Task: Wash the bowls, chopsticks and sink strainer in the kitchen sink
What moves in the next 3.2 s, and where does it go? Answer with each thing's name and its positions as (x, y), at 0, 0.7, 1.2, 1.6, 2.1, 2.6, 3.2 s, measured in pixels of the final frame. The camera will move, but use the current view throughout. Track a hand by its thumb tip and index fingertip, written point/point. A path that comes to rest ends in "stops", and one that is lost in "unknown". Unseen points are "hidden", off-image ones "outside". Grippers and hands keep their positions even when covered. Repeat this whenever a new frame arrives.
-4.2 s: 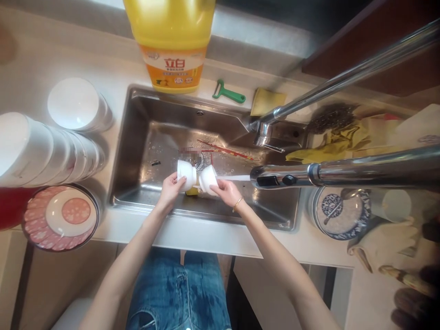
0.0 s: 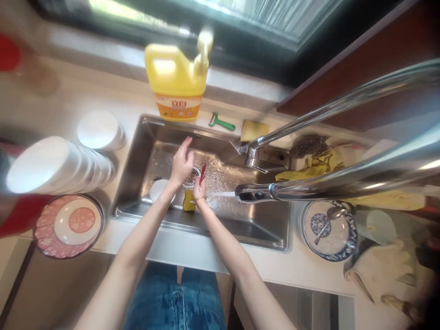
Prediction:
bunch of red chopsticks: hidden (205, 82) (188, 146) (176, 188) (166, 193) (174, 193) (179, 199)
left hand: (190, 152)/(192, 136) (205, 54)/(201, 67) (176, 176)/(174, 181) (164, 212)/(161, 223) (138, 200)/(141, 217) (160, 220)/(162, 209) (164, 229)/(167, 230)

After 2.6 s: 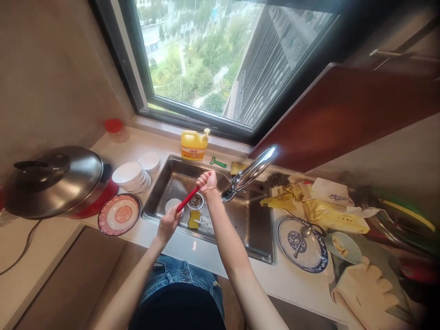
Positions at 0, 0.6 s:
left hand: (181, 211)/(182, 206) (186, 210)/(184, 219)
right hand: (208, 170)/(210, 179) (201, 179)/(201, 185)

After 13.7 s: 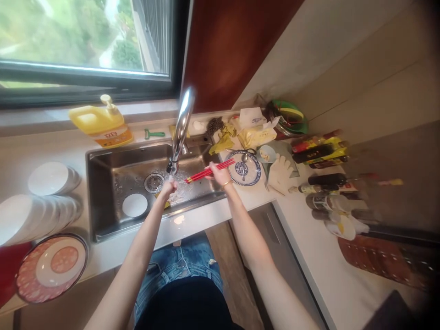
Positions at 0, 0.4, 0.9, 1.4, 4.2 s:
bunch of red chopsticks: (210, 171) (250, 170) (250, 170) (250, 171) (238, 168)
left hand: (176, 178)/(176, 179) (177, 186)/(178, 182) (170, 191)/(170, 187) (160, 196)/(160, 193) (157, 199)/(155, 192)
right hand: (209, 163)/(206, 169) (244, 165)/(245, 168) unknown

